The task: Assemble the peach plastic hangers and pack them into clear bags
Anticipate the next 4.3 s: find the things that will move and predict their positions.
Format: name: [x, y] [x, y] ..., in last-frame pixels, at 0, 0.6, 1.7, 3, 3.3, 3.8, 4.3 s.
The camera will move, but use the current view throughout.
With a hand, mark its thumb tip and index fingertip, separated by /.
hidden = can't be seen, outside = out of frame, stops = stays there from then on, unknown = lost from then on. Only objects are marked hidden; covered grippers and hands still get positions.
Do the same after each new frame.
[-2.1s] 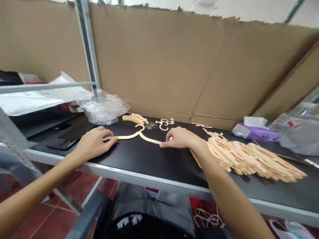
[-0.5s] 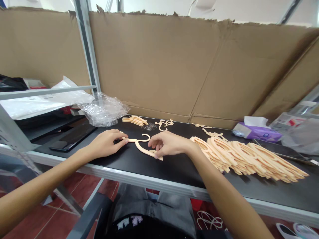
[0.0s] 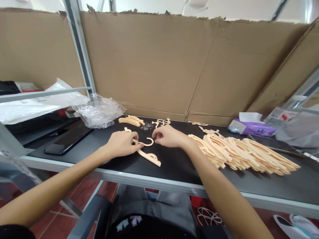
peach folding plastic hanger: [139, 147] [132, 147] [143, 138] [149, 141] [151, 140] [164, 140] [201, 143]
left hand: [143, 144]/[136, 142] [132, 150]/[138, 147] [128, 134]/[131, 135] [142, 141]/[137, 139] [140, 141]/[141, 140] stops
right hand: [159, 142]/[153, 140] [158, 137]/[153, 134] [165, 141]/[160, 139] [148, 149]/[149, 137] [149, 146]/[150, 133] [162, 145]/[165, 133] [199, 146]/[206, 134]

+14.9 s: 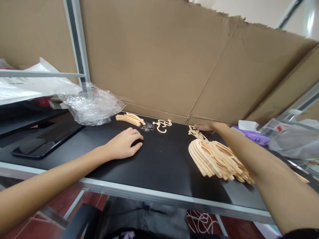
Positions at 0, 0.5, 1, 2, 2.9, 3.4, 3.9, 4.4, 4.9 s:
bunch of peach hanger hooks: [197, 133] [197, 134] [197, 133] [178, 130] stops
peach hanger hook: hidden hidden hidden hidden [157, 126] [148, 135] [143, 133] [144, 118] [142, 123]
curved peach hanger arm: hidden hidden hidden hidden [131, 122] [144, 140] [144, 140] [138, 140] [146, 141]
left hand: [141, 144]/[143, 143] [141, 144]/[143, 143] [142, 144]/[143, 142] [137, 139]/[140, 137] [129, 125]/[132, 123] [143, 140]/[142, 142] [141, 136]/[142, 139] [140, 126]/[140, 126] [144, 136]/[141, 134]
right hand: [193, 127]/[193, 128] [192, 127]/[194, 129] [188, 131]/[197, 135] [173, 114]/[175, 115] [157, 133]/[152, 132] [157, 138]/[152, 139] [151, 133]/[145, 135] [140, 143]/[138, 140] [142, 141]/[140, 142]

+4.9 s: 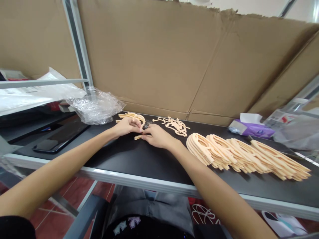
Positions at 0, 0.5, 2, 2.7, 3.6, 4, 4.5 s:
peach hanger hook: [141, 120] [140, 125] [136, 134] stops
curved peach hanger arm: [146, 136] [151, 134] stops
left hand: [143, 132]/[141, 130] [143, 135]/[140, 134] [141, 133]/[142, 136] [142, 135]/[143, 137] [142, 134]/[142, 137] [142, 133]/[143, 136] [142, 136]/[143, 139]
right hand: [141, 136]/[141, 137] [151, 134]/[147, 136] [150, 134]/[148, 137] stops

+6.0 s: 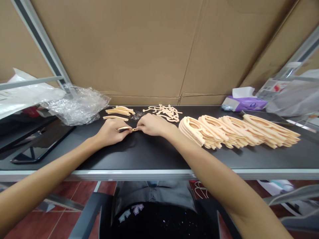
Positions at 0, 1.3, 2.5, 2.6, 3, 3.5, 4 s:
right hand: [140, 127]/[139, 131] [138, 129]/[137, 132] [145, 134]/[139, 129] [144, 136]/[138, 130] [139, 135]/[142, 135] [140, 128]/[142, 128] [140, 125]/[142, 127]

